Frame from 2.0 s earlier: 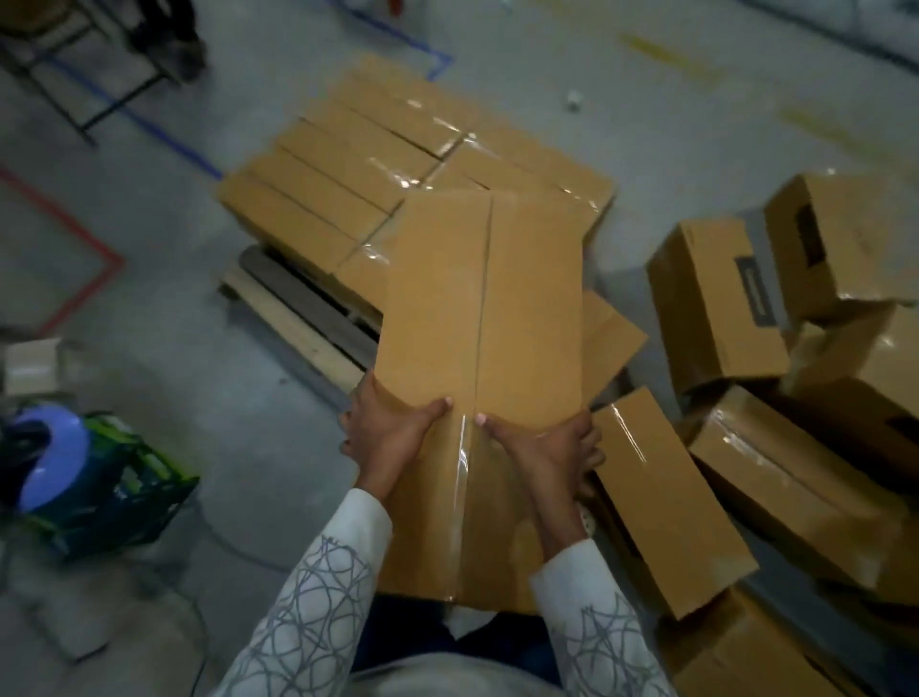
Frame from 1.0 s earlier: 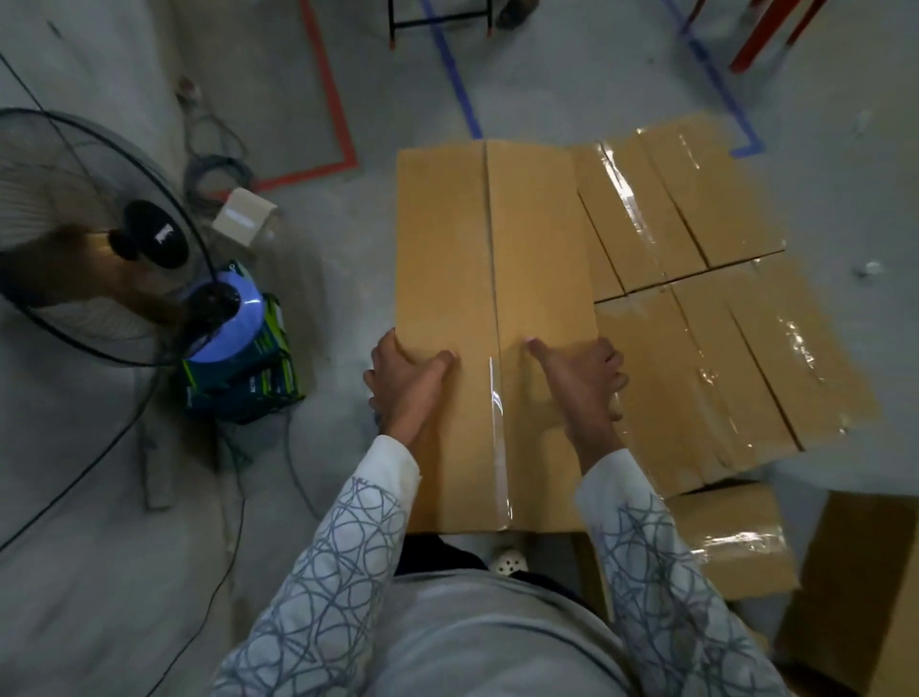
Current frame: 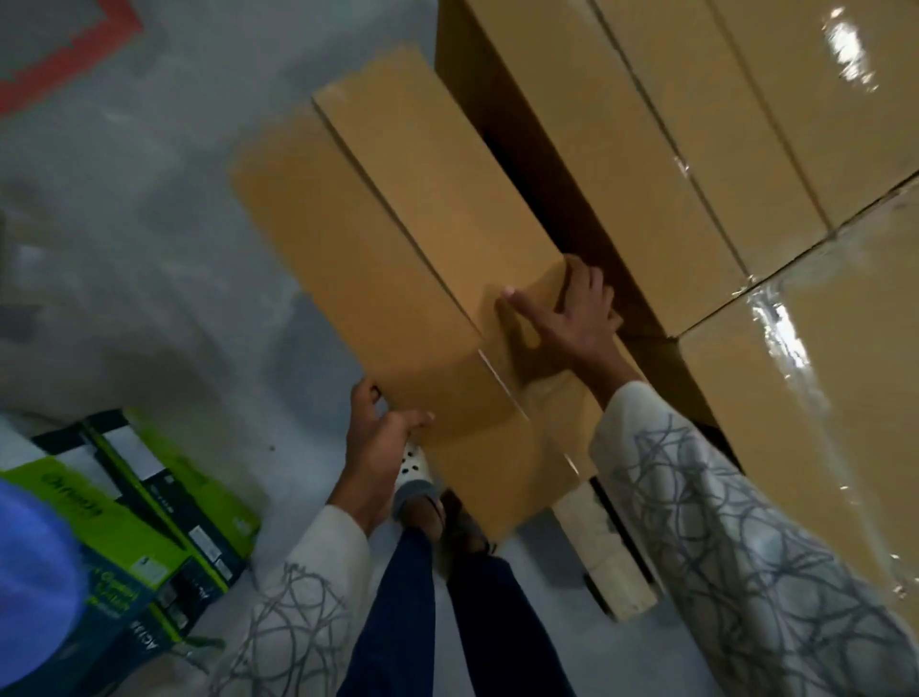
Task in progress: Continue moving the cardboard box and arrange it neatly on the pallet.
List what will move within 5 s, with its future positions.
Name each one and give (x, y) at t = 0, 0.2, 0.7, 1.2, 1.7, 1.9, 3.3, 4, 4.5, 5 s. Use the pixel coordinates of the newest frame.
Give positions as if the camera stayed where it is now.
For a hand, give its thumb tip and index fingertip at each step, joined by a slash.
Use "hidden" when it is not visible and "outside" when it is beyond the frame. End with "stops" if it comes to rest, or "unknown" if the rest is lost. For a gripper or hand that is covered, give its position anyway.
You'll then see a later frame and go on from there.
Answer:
cardboard box with partly taped seam: (438, 295) (444, 282) (460, 280) (444, 250) (448, 205) (458, 206) (466, 206) (471, 208) (468, 208) (461, 187)
left hand: (426, 417)/(389, 378) (431, 397)/(390, 360) (385, 250)/(346, 240) (354, 127)/(319, 76) (343, 76)/(312, 19) (360, 47)/(325, 11) (385, 77)/(347, 36) (387, 65)/(348, 28) (378, 79)/(338, 12) (487, 266)/(497, 206)
right hand: (504, 288)/(567, 254) (516, 293)/(574, 252) (531, 407)/(597, 420) (499, 373)/(594, 388) (518, 330)/(595, 345) (524, 331)/(600, 344) (525, 332)/(604, 340) (526, 316)/(602, 329) (510, 337)/(592, 343) (537, 307)/(608, 325)

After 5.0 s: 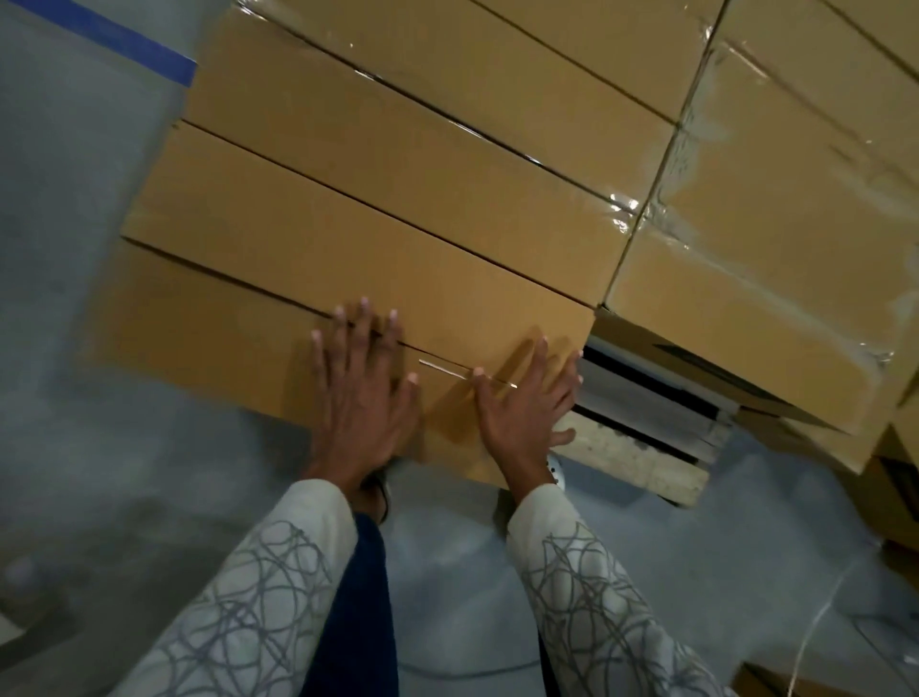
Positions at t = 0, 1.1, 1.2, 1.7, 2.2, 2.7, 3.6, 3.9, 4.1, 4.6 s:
cardboard box with partly taped seam: (345, 316) (343, 308) (345, 308) (360, 316) (354, 313) (351, 312) (349, 316) (348, 315) (345, 316) (364, 314)
left hand: (412, 371)/(386, 313) (315, 262)/(195, 188) (297, 251)/(157, 173) (269, 228)/(143, 180) (258, 221)/(171, 198) (251, 224)/(177, 195) (244, 222)/(155, 185) (249, 220)/(144, 174) (281, 244)/(199, 189) (431, 351)/(387, 288)
right hand: (475, 366)/(540, 337) (492, 346)/(587, 314) (491, 346)/(585, 313) (490, 350)/(581, 313) (491, 351)/(577, 309) (494, 348)/(567, 300) (501, 348)/(572, 302) (498, 349)/(570, 301) (506, 355)/(588, 304) (522, 374)/(587, 349)

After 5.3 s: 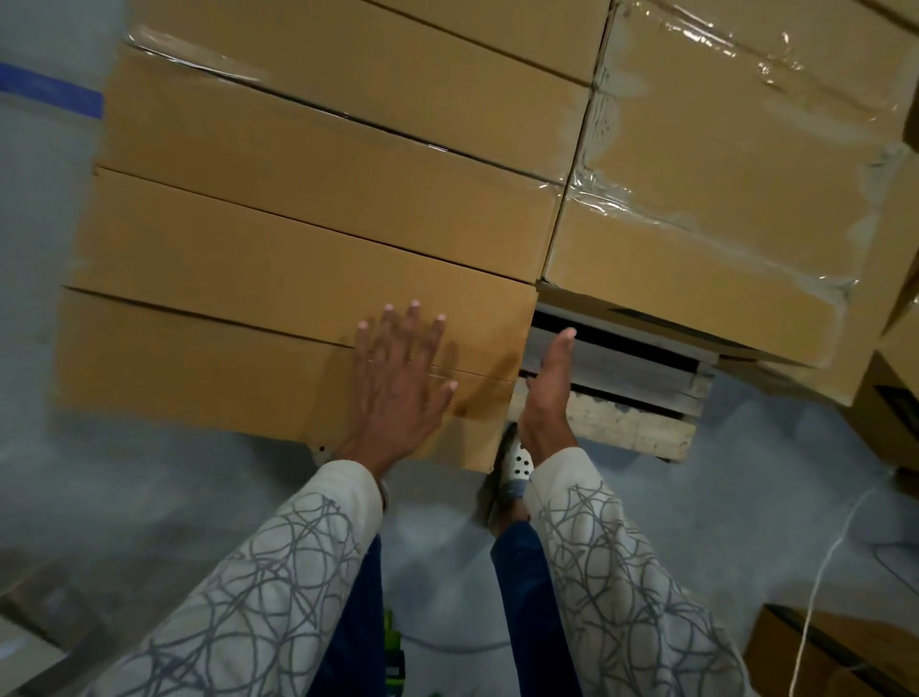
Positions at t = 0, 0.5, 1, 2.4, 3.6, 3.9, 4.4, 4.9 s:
cardboard box with partly taped seam: (294, 331) (280, 330) (281, 334) (330, 344) stops
taped cardboard box with black label: (890, 402) (890, 402) (890, 402) (890, 402) (890, 402) (890, 402) (890, 402) (907, 360)
left hand: (453, 378)/(434, 315) (515, 353)/(512, 296) (518, 361)/(510, 307) outside outside outside outside outside
right hand: (566, 326)/(569, 338) (597, 307)/(575, 313) (584, 312)/(564, 315) outside outside outside outside outside

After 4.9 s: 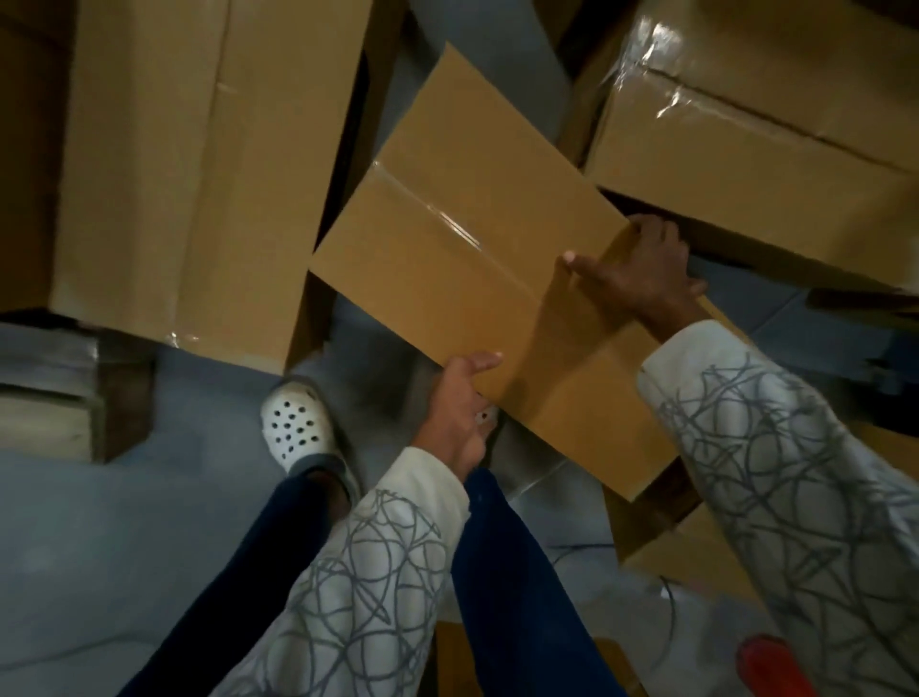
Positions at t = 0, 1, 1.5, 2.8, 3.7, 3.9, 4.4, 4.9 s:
taped cardboard box with black label: (524, 287) hidden hidden outside outside outside outside outside

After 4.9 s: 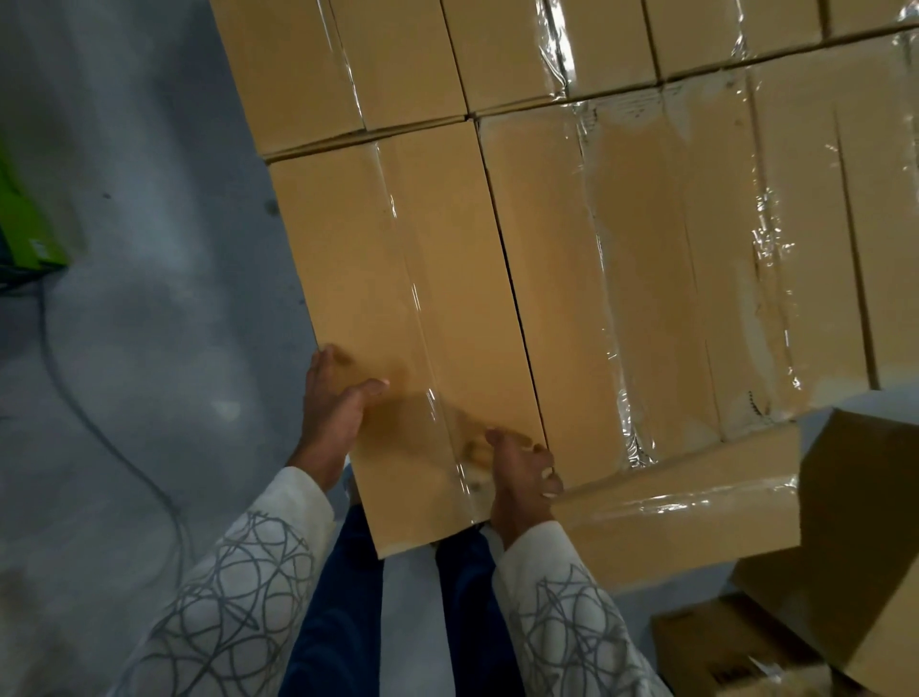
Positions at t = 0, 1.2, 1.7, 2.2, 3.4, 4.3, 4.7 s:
left hand: (383, 378)/(326, 343) (419, 433)/(389, 381) (311, 202)/(272, 192) (281, 154)/(252, 147) (268, 154)/(253, 147) (273, 154)/(247, 128) (272, 156)/(245, 132)
right hand: (491, 435)/(537, 451) (611, 471)/(580, 494) (452, 153)/(476, 136) (471, 127)/(460, 102) (468, 122)/(464, 109) (420, 132)/(441, 99) (421, 150)/(464, 91)

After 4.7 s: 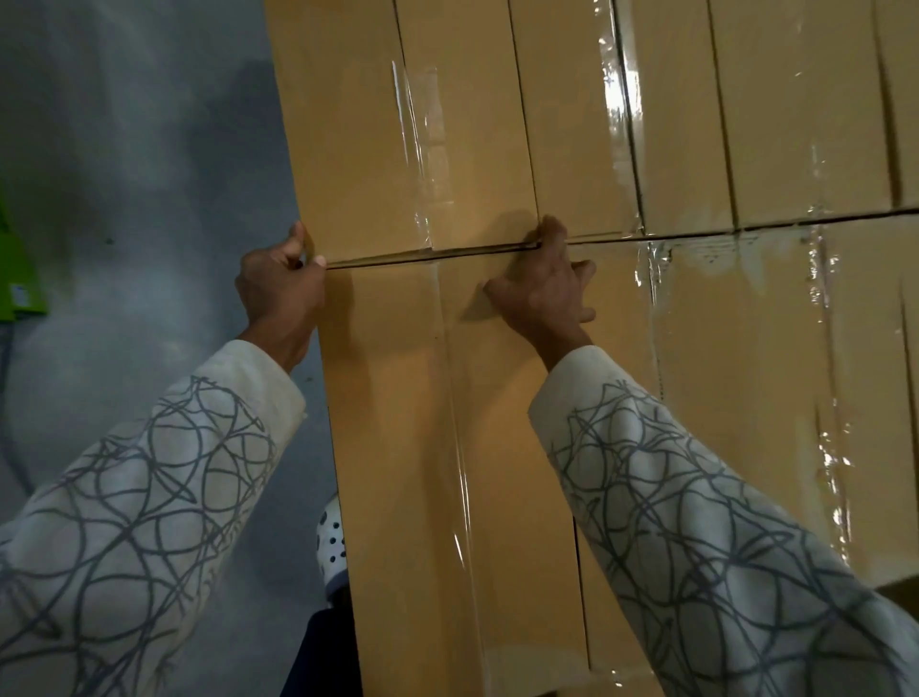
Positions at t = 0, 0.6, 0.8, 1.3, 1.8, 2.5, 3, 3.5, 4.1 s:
long taped cardboard box: (738, 678) (738, 678) (738, 678) (738, 678) (738, 678) (738, 678) (738, 678) (738, 678) outside
left hand: (320, 258)/(292, 227) (399, 390)/(326, 348) (461, 558)/(382, 485) unknown
right hand: (491, 278)/(544, 221) (529, 430)/(561, 383) (548, 574)/(581, 505) outside unknown

